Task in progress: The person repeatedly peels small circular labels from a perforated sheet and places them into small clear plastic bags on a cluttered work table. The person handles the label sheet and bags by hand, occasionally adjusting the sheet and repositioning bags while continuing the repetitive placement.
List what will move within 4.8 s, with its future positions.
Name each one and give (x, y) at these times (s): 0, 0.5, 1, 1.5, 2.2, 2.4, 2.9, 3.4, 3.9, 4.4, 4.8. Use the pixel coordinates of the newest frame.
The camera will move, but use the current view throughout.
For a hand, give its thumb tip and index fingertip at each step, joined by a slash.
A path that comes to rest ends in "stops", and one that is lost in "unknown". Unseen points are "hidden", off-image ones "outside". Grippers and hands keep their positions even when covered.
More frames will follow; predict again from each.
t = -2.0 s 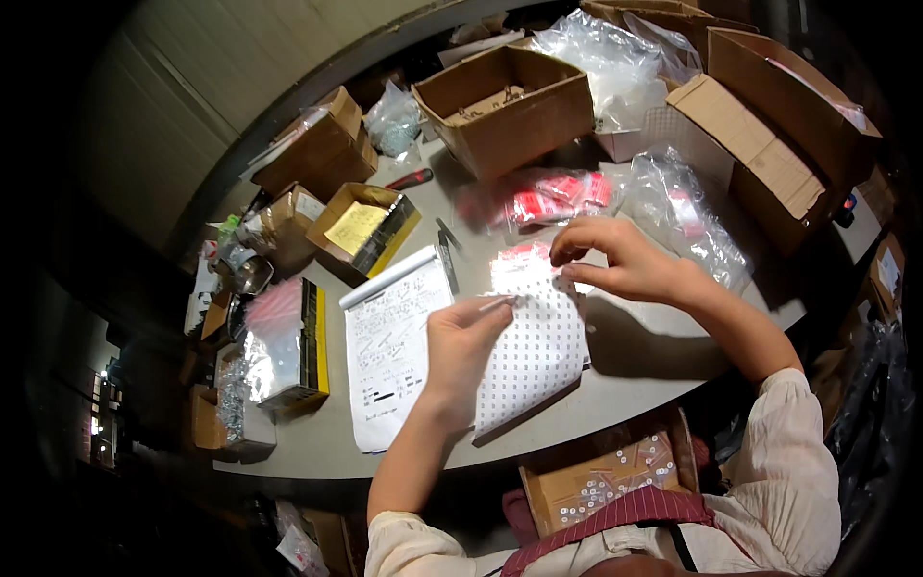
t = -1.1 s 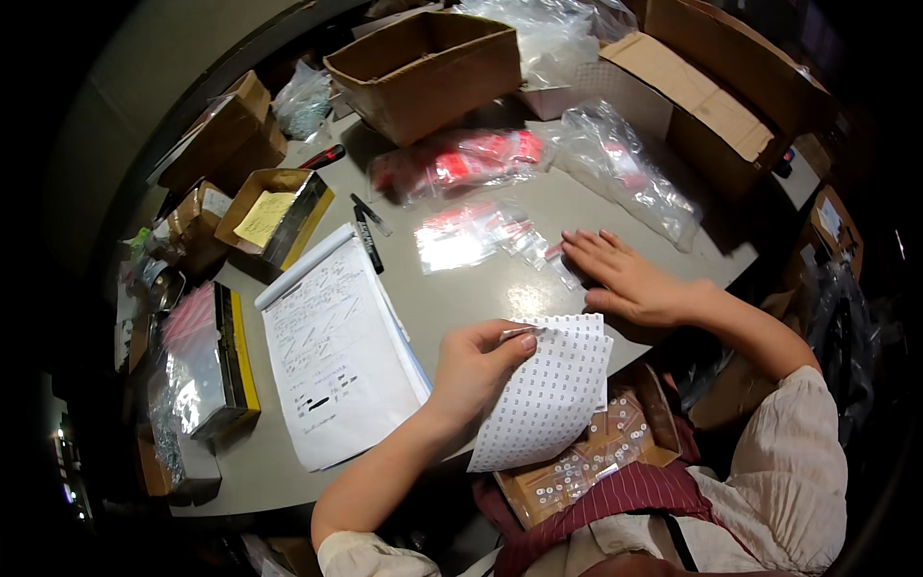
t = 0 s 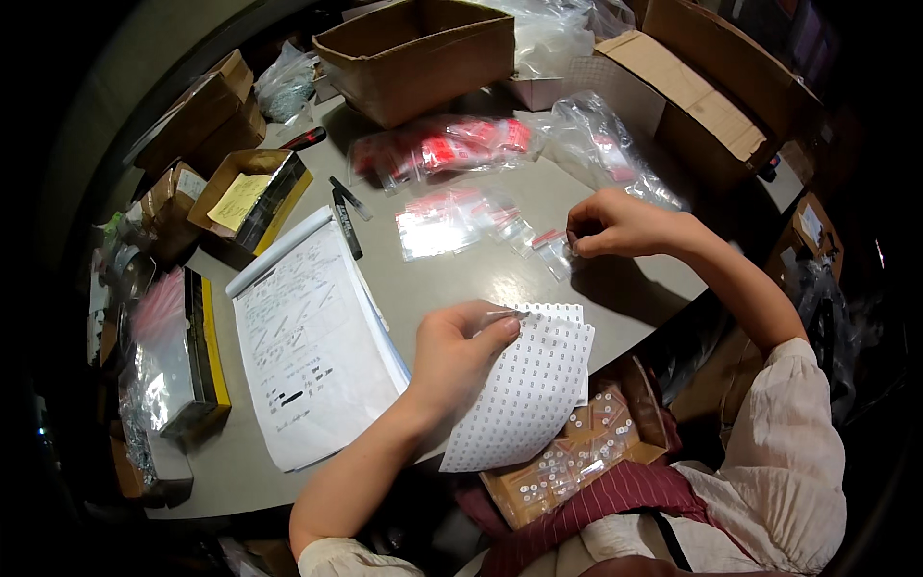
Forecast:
small clear zip bag: (578, 248) (579, 243) (579, 239) (579, 234) (592, 230) (597, 229) (597, 229) (597, 229) (597, 230) (601, 237) (605, 244)
small clear zip bag: (551, 254) (551, 254) (556, 257) (554, 256) hidden hidden hidden (597, 265) stops
right hand: (580, 251)/(579, 243) (564, 252)/(563, 235) (559, 250)/(554, 220) (597, 233)/(557, 216) (608, 250)/(582, 234) (584, 286)/(571, 270) (582, 324)/(565, 303) (601, 223)/(600, 214) (597, 219)/(606, 207) (601, 267)/(596, 248) (600, 253)/(584, 223)

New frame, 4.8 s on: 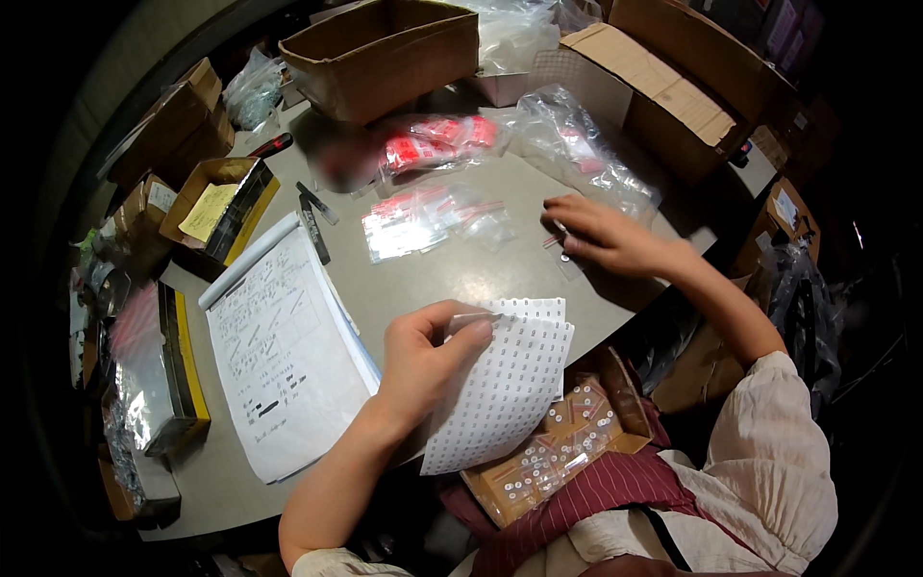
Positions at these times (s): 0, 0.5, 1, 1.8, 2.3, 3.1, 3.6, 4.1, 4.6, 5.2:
white sheet of round labels: (502, 385) (492, 375) (494, 382) (489, 384) (489, 383) (487, 384) (486, 384) (487, 383) (487, 385) (479, 366)
small metal tweezers: (476, 317) (452, 311) (477, 320) (471, 315) (472, 314) (464, 307) (465, 307) (466, 308) (472, 310) (423, 299)
small clear zip bag: (493, 225) (493, 225) (493, 225) (500, 219) (510, 226) (530, 241) (530, 241) (536, 238) hidden hidden
left hand: (483, 332)/(488, 322) (467, 326)/(471, 311) (484, 333)/(488, 317) (484, 326)/(487, 316) (482, 324)/(485, 315) (480, 317)/(481, 314) (476, 316)/(479, 319) (479, 317)/(481, 318) (483, 318)/(484, 320) (437, 313)/(446, 299)
right hand: (570, 246)/(551, 216) (613, 342)/(591, 334) (529, 313)/(517, 293) (519, 220)/(522, 202) (478, 233)/(489, 212) (523, 319)/(504, 292) (539, 239)/(536, 226) (554, 235)/(561, 214) (506, 239)/(497, 217) (590, 357)/(547, 357)

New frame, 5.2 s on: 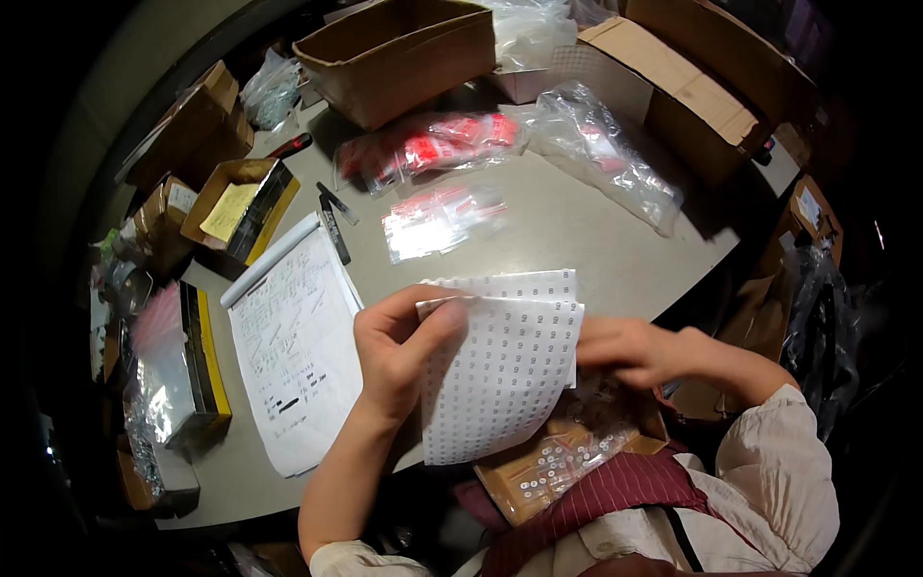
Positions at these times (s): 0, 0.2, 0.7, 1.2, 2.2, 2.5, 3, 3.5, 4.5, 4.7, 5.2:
white sheet of round labels: (498, 368) (496, 372) (499, 371) (499, 378) (506, 383) (507, 382) (509, 387) stops
small metal tweezers: (443, 300) (448, 302) (474, 302) (481, 307) (489, 312) (489, 310) (497, 316) (500, 318) (502, 319) (503, 322) (511, 328)
small clear zip bag: hidden hidden hidden hidden (522, 223) (491, 228) (545, 244) (556, 246) hidden hidden hidden
left hand: (456, 314)/(466, 300) (461, 314)/(469, 300) (480, 312)/(490, 303) (490, 313)/(494, 308) (500, 321)/(502, 315) (500, 318)/(502, 312) (506, 326)/(507, 319) (509, 328)/(511, 319) (510, 330)/(513, 320) (511, 331)/(513, 322) (518, 338)/(519, 328)
right hand: (610, 359)/(567, 358) (612, 345)/(587, 339) (568, 293)/(562, 270) (531, 292)/(502, 256) (553, 241)/(535, 208) (538, 233)/(497, 190) (573, 247)/(546, 195) (555, 261)/(505, 221) (544, 263)/(539, 224) (553, 257)/(548, 212) (559, 271)/(564, 265)

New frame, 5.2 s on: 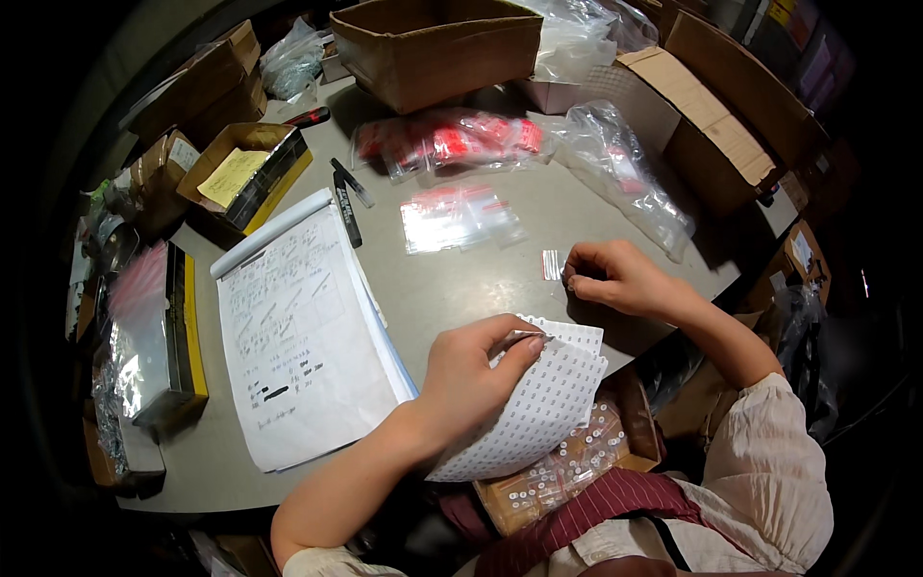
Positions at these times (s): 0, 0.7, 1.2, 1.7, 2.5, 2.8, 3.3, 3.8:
white sheet of round labels: (525, 400) (534, 403) (548, 395) (552, 399) (547, 405) (542, 410) (535, 382) (525, 363)
small metal tweezers: (528, 335) (530, 341) (525, 330) (534, 335) (539, 339) (540, 341) (485, 289) (490, 287)
left hand: (536, 345)/(534, 336) (534, 350)/(537, 338) (536, 337)/(546, 340) (539, 345)/(554, 353) (543, 353)/(553, 361) (543, 357)/(551, 366) (480, 300)/(499, 313) (496, 305)/(512, 302)
right hand: (574, 283)/(577, 278) (562, 327)/(558, 304) (566, 342)/(558, 319) (585, 266)/(578, 247) (592, 288)/(584, 271) (589, 279)/(598, 251) (602, 418)/(567, 372) (611, 314)/(609, 290)

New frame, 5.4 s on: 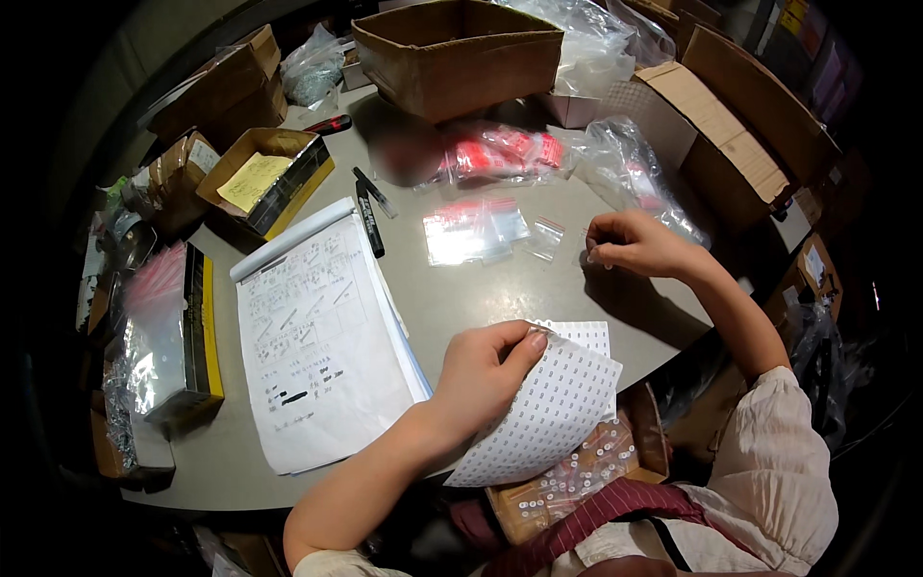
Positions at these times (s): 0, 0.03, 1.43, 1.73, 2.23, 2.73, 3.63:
white sheet of round labels: (542, 404) (542, 404) (551, 404) (551, 404) (552, 406) (552, 406) (560, 421)
small metal tweezers: (539, 330) (540, 331) (549, 338) (551, 342) (550, 343) (554, 343) (536, 333)
small clear zip bag: (596, 260) (596, 259) (580, 242) (580, 242) (580, 244) (579, 247) hidden
small clear zip bag: (544, 239) (544, 239) (544, 239) (544, 239) (551, 245) (555, 248) (542, 271)
right hand: (597, 258)/(599, 258) (597, 255)/(600, 255) (569, 304)/(560, 282) (584, 334)/(556, 309) (561, 251)/(563, 243) (583, 243)/(586, 230) (584, 329)/(553, 285)

